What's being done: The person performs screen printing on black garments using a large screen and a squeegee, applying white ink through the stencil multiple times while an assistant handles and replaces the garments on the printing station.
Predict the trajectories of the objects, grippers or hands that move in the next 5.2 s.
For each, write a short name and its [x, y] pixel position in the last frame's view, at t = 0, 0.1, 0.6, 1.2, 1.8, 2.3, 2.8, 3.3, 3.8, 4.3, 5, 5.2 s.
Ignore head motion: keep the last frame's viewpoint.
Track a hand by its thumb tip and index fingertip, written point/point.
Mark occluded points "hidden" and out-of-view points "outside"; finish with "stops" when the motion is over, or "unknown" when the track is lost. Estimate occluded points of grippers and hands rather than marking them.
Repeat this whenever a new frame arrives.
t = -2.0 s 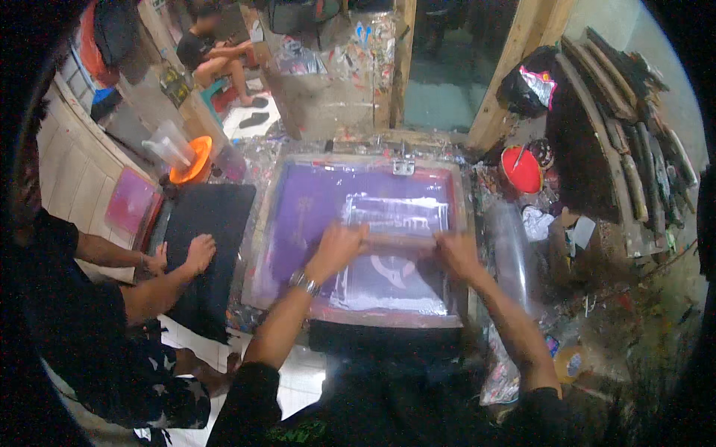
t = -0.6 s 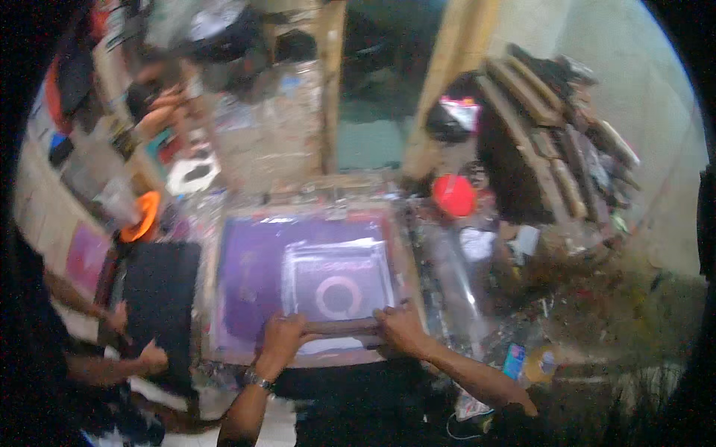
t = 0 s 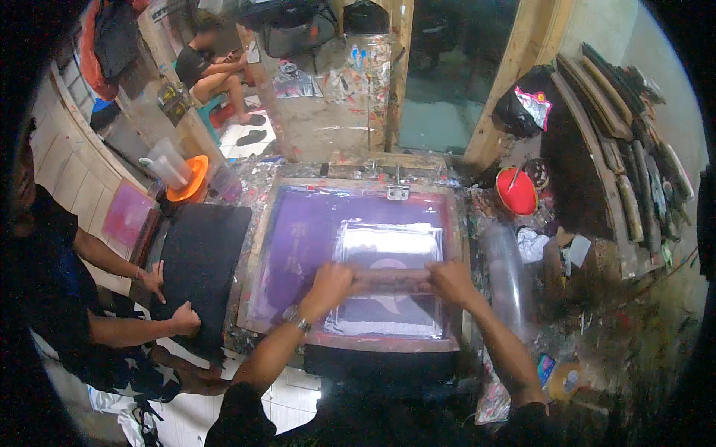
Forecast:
wooden squeegee: [392, 278] [393, 239] [392, 284] [384, 312] [397, 238] [408, 108] [399, 61] [447, 50] [457, 77] [467, 115] [436, 286] [443, 292]
purple printing screen with wooden frame: [356, 260] [356, 260] [356, 260] [354, 259] [343, 225] [363, 153] [355, 137] [396, 127] [421, 119] [423, 147] [400, 247] [400, 247]
black fabric garment piece: [380, 363] [380, 363] [380, 363] [380, 363] [380, 363] [380, 292] [381, 288] [307, 266] hidden hidden hidden hidden
left hand: [360, 280]/[354, 259] [367, 252]/[358, 231] [368, 288]/[355, 271] [322, 339]/[306, 324] [280, 262]/[261, 248] [357, 212]/[360, 204] [352, 186]/[361, 190] [197, 240]/[189, 240] [456, 233]/[447, 211] [464, 250]/[449, 216] [415, 292]/[406, 278] [415, 299]/[407, 288]
right hand: [429, 276]/[434, 271] [428, 243]/[435, 240] [427, 291]/[434, 281] [395, 323]/[408, 308] [377, 254]/[423, 229] [386, 108]/[432, 111] [392, 69]/[426, 69] [464, 61]/[465, 55] [466, 56]/[473, 52] [467, 117]/[482, 115] [463, 292]/[472, 283] [467, 300]/[478, 291]

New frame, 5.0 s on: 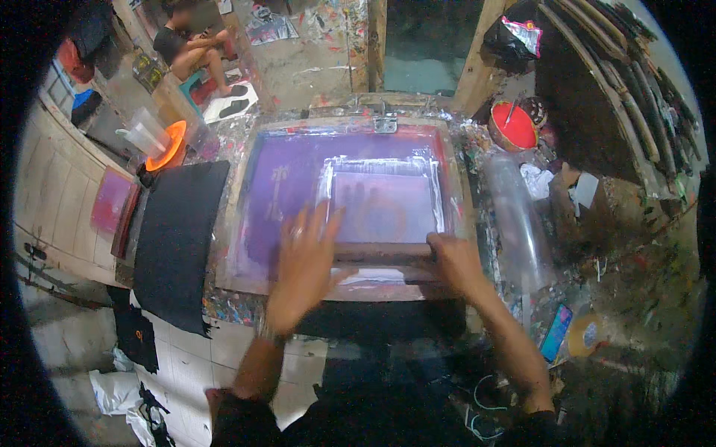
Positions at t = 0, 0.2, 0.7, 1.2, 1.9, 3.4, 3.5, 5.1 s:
wooden squeegee: [386, 253] [395, 260] [395, 185] [391, 228] [387, 259] outside outside outside
purple printing screen with wooden frame: [345, 203] [345, 203] [345, 203] [345, 203] [345, 203] [339, 71] [346, 67] [323, 65]
left hand: [349, 261]/[334, 241] [357, 269]/[346, 256] [362, 191]/[353, 177] [358, 230]/[345, 218] [352, 266]/[337, 248] [340, 159]/[341, 151] [337, 159]/[340, 151] [250, 202]/[220, 173]
right hand: [424, 260]/[436, 247] [431, 271]/[446, 259] [432, 192]/[439, 181] [440, 235]/[439, 221] [437, 263]/[444, 250] outside outside outside

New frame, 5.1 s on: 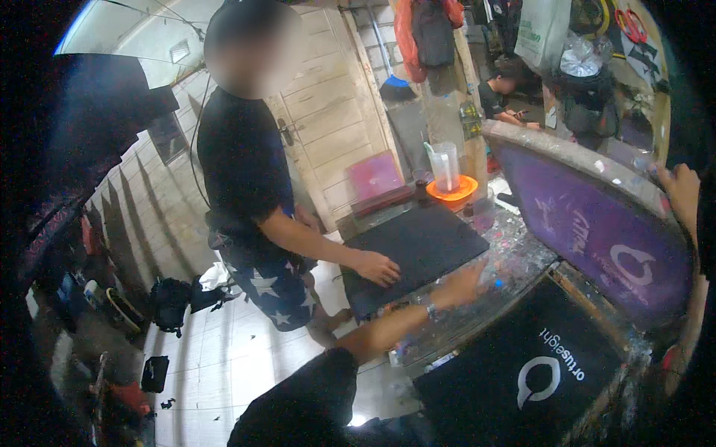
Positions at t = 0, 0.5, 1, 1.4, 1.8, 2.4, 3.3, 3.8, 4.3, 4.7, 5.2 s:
wooden squeegee: [643, 162] [646, 165] [649, 168] [652, 170] [655, 174] [656, 184] [657, 167] [663, 166] [653, 185] [548, 369] [529, 379]
purple printing screen with wooden frame: [593, 229] [595, 229] [597, 230] [598, 230] [593, 228] [597, 230] [605, 226] [602, 231] [604, 235] [542, 329] [527, 343]
black fabric garment piece: [526, 378] [526, 378] [526, 378] [526, 378] [526, 378] [536, 374] [524, 334] [422, 241] hidden hidden hidden
left hand: [483, 286]/[483, 251] [386, 202]/[357, 188] [421, 194]/[400, 167] [482, 309]/[484, 286] [474, 252]/[455, 228] [572, 316]/[579, 311] [538, 242]/[546, 244] [460, 260]/[459, 241] [570, 378]/[583, 349] [479, 370]/[487, 349] [464, 394]/[470, 392]

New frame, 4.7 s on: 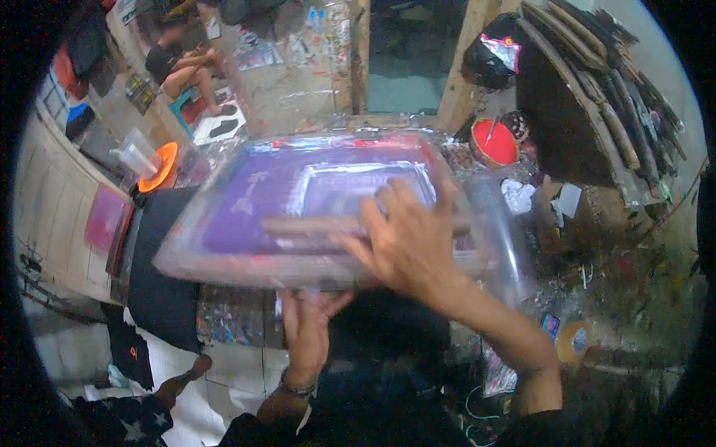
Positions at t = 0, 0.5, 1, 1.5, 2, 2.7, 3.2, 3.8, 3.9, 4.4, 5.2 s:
wooden squeegee: [364, 228] [360, 245] [368, 242] [368, 233] [369, 252] [368, 259] [365, 250] [372, 284] [372, 265] [361, 154] outside
purple printing screen with wooden frame: [324, 201] [327, 221] [325, 220] [325, 220] [325, 220] [325, 220] [325, 220] [326, 221] [319, 213] [306, 97] [314, 84]
black fabric garment piece: [386, 318] [386, 318] [386, 318] [386, 318] [386, 318] [386, 318] [386, 318] [386, 318] [386, 318] [359, 249] [320, 233]
left hand: [307, 289]/[293, 265] [328, 309]/[330, 301] [408, 310]/[414, 299] [434, 360]/[445, 355] [245, 419]/[246, 418] [276, 315]/[247, 274] [244, 320]/[236, 304] [256, 305]/[228, 287] [244, 292]/[204, 273] [336, 169]/[337, 157] [212, 163]/[220, 157]
right hand: [352, 233]/[373, 204] [367, 240]/[365, 231] [371, 251]/[379, 236] [361, 244]/[374, 225] [365, 249]/[366, 231] [363, 257]/[371, 245] [366, 251]/[372, 239] [352, 292]/[382, 278] [349, 272]/[388, 255] [336, 12]/[402, 17] outside

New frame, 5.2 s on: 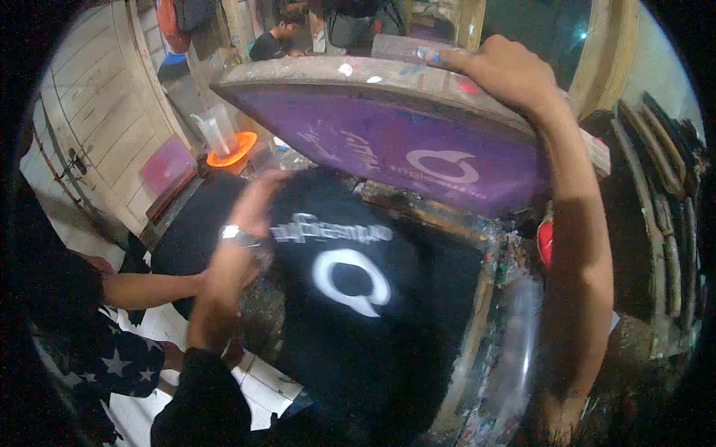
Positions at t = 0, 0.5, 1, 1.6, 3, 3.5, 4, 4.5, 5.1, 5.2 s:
wooden squeegee: [453, 56] [456, 51] [459, 35] [464, 21] hidden [445, 113] [401, 334] [414, 287] [398, 338] [385, 355]
purple printing screen with wooden frame: [403, 140] [403, 130] [406, 123] [416, 119] [404, 127] [401, 168] [369, 282] [366, 274] stops
black fabric garment piece: [352, 291] [171, 245] hidden hidden hidden hidden hidden hidden hidden hidden
left hand: [279, 179]/[289, 175] [319, 174]/[282, 127] [460, 134]/[468, 73] [440, 151]/[408, 106] [415, 282]/[413, 250] [263, 287]/[264, 264] [327, 359]/[331, 349] [331, 368]/[332, 363] [330, 372]/[333, 373] [331, 370]/[333, 373]
right hand: [434, 58]/[489, 64] [443, 49]/[486, 60] [449, 36]/[479, 46] [463, 20]/[481, 35] [437, 36]/[464, 31] [432, 111]/[482, 120] [391, 346]/[401, 333] [412, 294]/[419, 284] [403, 331]/[407, 319] [395, 348]/[399, 335]

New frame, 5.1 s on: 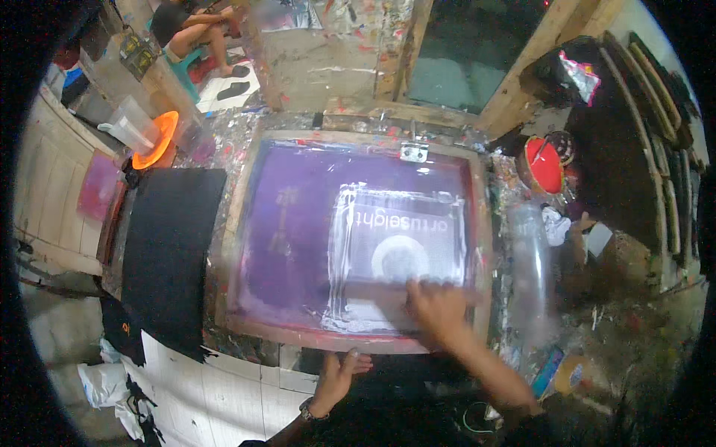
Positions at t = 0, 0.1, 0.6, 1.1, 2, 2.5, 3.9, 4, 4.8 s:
wooden squeegee: [409, 296] [403, 318] [404, 258] [406, 330] outside outside [409, 327] [406, 324] [401, 202]
purple printing screen with wooden frame: [356, 235] [356, 235] [356, 235] [370, 253] [388, 85] [385, 68] [345, 258] [345, 254] [345, 243]
black fabric garment piece: [397, 369] [397, 369] [397, 369] [397, 369] [397, 274] [374, 305] hidden hidden hidden
left hand: [352, 350]/[353, 348] [352, 349]/[353, 348] [352, 350]/[355, 347] [347, 348]/[349, 340] [371, 179]/[373, 171] [257, 187]/[272, 173] [303, 358]/[307, 342] [309, 355]/[314, 343] [358, 208]/[347, 188]
right hand: [413, 287]/[413, 273] [410, 307]/[411, 293] [408, 259]/[410, 243] [397, 336]/[414, 322] outside/[553, 33] outside/[538, 4] [413, 338]/[442, 314] [419, 335]/[444, 314] [444, 214]/[453, 201]

